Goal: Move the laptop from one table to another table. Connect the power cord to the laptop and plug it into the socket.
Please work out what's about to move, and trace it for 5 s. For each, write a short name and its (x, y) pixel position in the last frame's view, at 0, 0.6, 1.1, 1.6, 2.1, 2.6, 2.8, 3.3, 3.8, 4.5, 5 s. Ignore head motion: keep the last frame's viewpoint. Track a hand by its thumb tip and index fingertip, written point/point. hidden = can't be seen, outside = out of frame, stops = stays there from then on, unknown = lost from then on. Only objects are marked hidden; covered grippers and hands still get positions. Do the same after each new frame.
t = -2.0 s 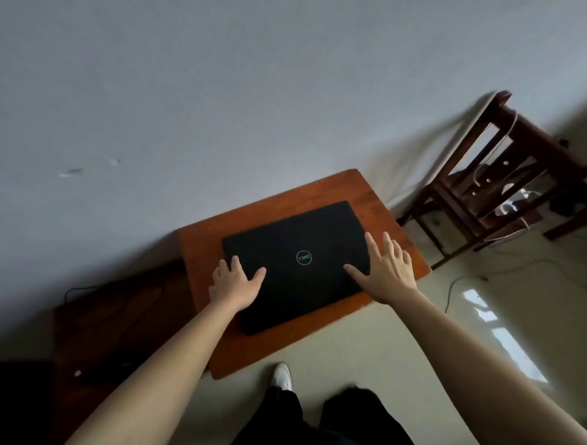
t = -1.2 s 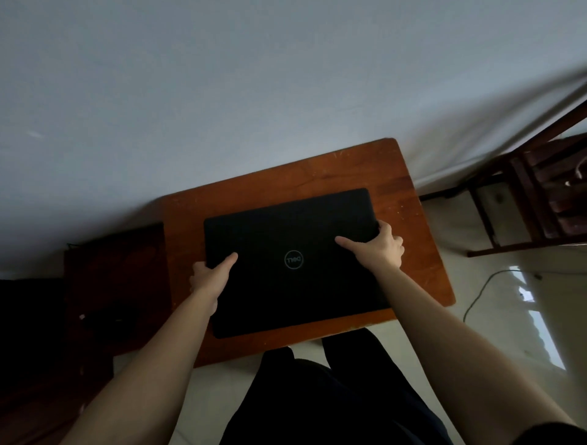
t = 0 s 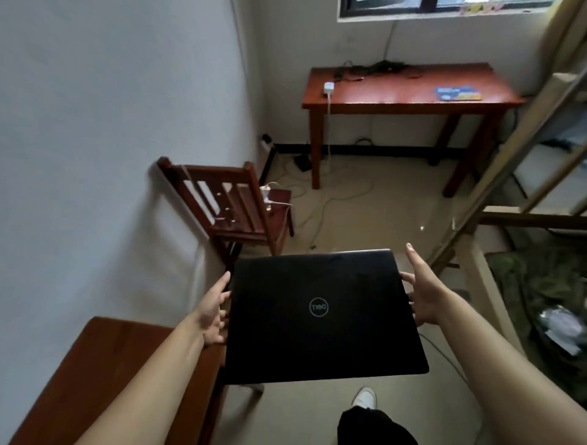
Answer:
black Dell laptop: (320, 314) (378, 209) (387, 122) (405, 90) (401, 75) (394, 88) (394, 93) (394, 96) (395, 90) stops
left hand: (233, 272)/(240, 293) (317, 169)/(322, 191) (349, 95)/(353, 103) (373, 71)/(374, 82) (372, 60)/(374, 69) (368, 73)/(373, 75) (368, 76)/(368, 86) (371, 73)/(361, 86) (372, 63)/(371, 78) (361, 49)/(361, 61) (349, 59)/(349, 68)
right hand: (405, 241)/(388, 274) (452, 157)/(431, 189) (445, 84)/(431, 108) (449, 57)/(435, 70) (434, 43)/(425, 53) (420, 56)/(415, 76) (420, 59)/(418, 81) (420, 61)/(423, 84) (419, 59)/(417, 77) (395, 50)/(390, 62) (377, 61)/(377, 68)

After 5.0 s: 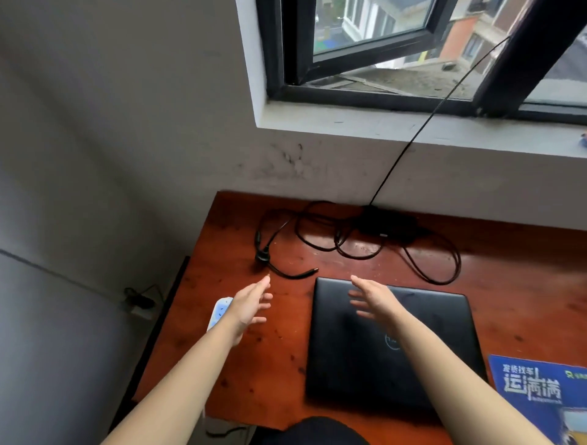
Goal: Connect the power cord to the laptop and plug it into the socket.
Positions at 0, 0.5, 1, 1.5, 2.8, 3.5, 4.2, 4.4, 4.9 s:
black power cord with adapter and plug: (341, 234) (341, 234) (337, 237) (338, 233) (323, 240) (323, 239) (322, 236) stops
left hand: (267, 276)/(272, 285) (268, 277)/(269, 282) (275, 287)/(268, 283) (294, 297)/(295, 291) (299, 290)/(303, 286) (301, 286)/(300, 281) (253, 306)/(249, 289) (232, 326)/(208, 305) (235, 336)/(212, 322)
right hand: (349, 277)/(348, 281) (320, 282)/(325, 275) (307, 275)/(314, 272) (311, 294)/(312, 290) (309, 310)/(335, 277) (309, 310)/(335, 277) (301, 290)/(315, 265) (269, 266)/(267, 241) (258, 282)/(270, 286)

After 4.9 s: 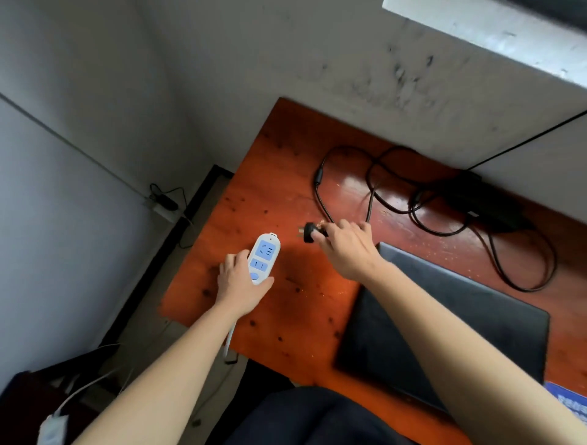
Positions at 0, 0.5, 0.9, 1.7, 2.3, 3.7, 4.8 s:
black power cord with adapter and plug: (413, 199) (409, 204) (403, 208) (405, 211) (405, 209) (403, 211) (413, 210)
left hand: (272, 279)/(248, 256) (269, 280)/(247, 253) (268, 283)/(246, 255) (272, 279)/(251, 254) (272, 279)/(252, 264) (266, 280)/(249, 266) (252, 290)/(235, 279)
right hand: (317, 231)/(326, 237) (303, 264)/(305, 257) (289, 262)/(283, 256) (282, 259)/(288, 251) (280, 253)/(293, 254) (271, 244)/(275, 250) (271, 285)/(290, 288)

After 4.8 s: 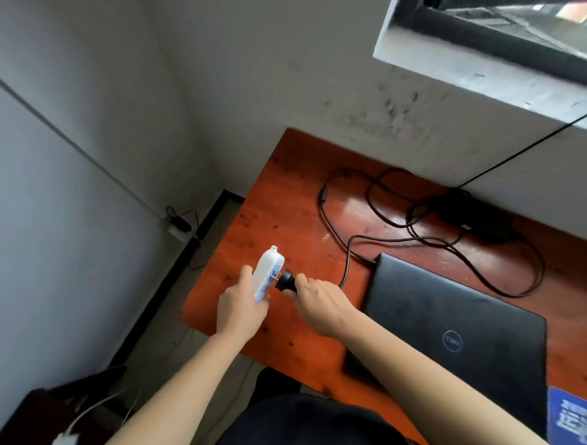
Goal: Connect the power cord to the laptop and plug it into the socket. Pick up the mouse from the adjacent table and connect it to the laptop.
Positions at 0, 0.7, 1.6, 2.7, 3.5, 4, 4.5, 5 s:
black power cord with adapter and plug: (410, 223) (419, 226) (412, 222) (425, 225) stops
white power strip with blue sockets: (267, 273) (270, 292) (280, 264) (292, 252) (278, 285) stops
left hand: (266, 296)/(251, 285) (267, 251)/(286, 298) (282, 245)/(274, 257) (294, 262)/(275, 235) outside unknown
right hand: (284, 289)/(300, 292) (298, 290)/(316, 284) (338, 266)/(338, 266) (390, 262)/(395, 227) (271, 330)/(266, 252) unknown

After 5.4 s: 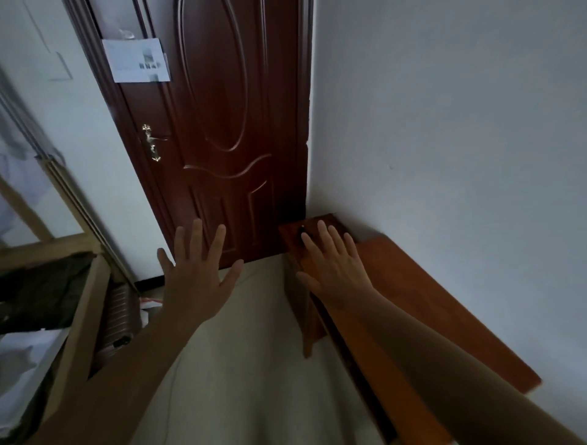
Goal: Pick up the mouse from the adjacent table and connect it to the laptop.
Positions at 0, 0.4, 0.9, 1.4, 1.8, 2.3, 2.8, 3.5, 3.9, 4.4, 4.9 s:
black wired mouse: (304, 236) (304, 236) (304, 236) (304, 236) (304, 236) (304, 239) (319, 221) (339, 385) hidden hidden hidden
left hand: (239, 263)/(221, 232) (249, 197)/(241, 177) (283, 173)/(283, 157) (299, 199)/(305, 189) (295, 220)/(304, 222) (293, 226)/(296, 228) (313, 199)/(313, 201) (390, 243)/(400, 248) outside unknown
right hand: (298, 271)/(306, 233) (294, 206)/(308, 186) (314, 186)/(328, 175) (319, 213)/(335, 209) (297, 232)/(311, 232) (300, 242)/(313, 239) (310, 217)/(327, 222) (330, 359)/(341, 423) unknown

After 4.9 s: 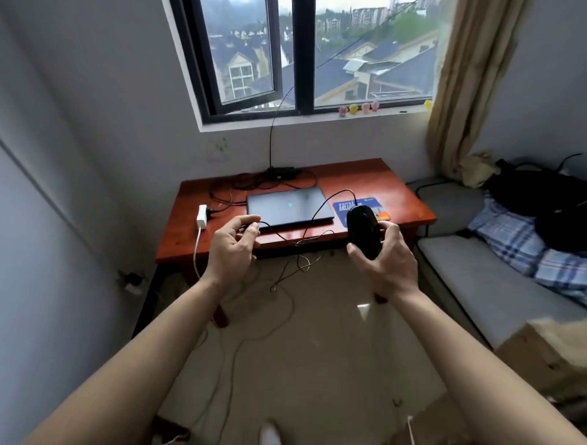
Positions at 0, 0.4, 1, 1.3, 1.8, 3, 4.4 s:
black wired mouse: (364, 231) (363, 142) (369, 105) (366, 91) (356, 161) (350, 181) (327, 181)
left hand: (254, 224)/(260, 218) (286, 142)/(291, 140) (319, 111)/(322, 109) (316, 99)/(318, 97) (317, 176)/(318, 175) (298, 182)/(301, 182) (228, 197)/(225, 193)
right hand: (351, 244)/(377, 227) (357, 155)/(375, 146) (364, 116)/(376, 112) (359, 104)/(370, 101) (351, 169)/(361, 169) (336, 187)/(343, 184) (255, 197)/(256, 198)

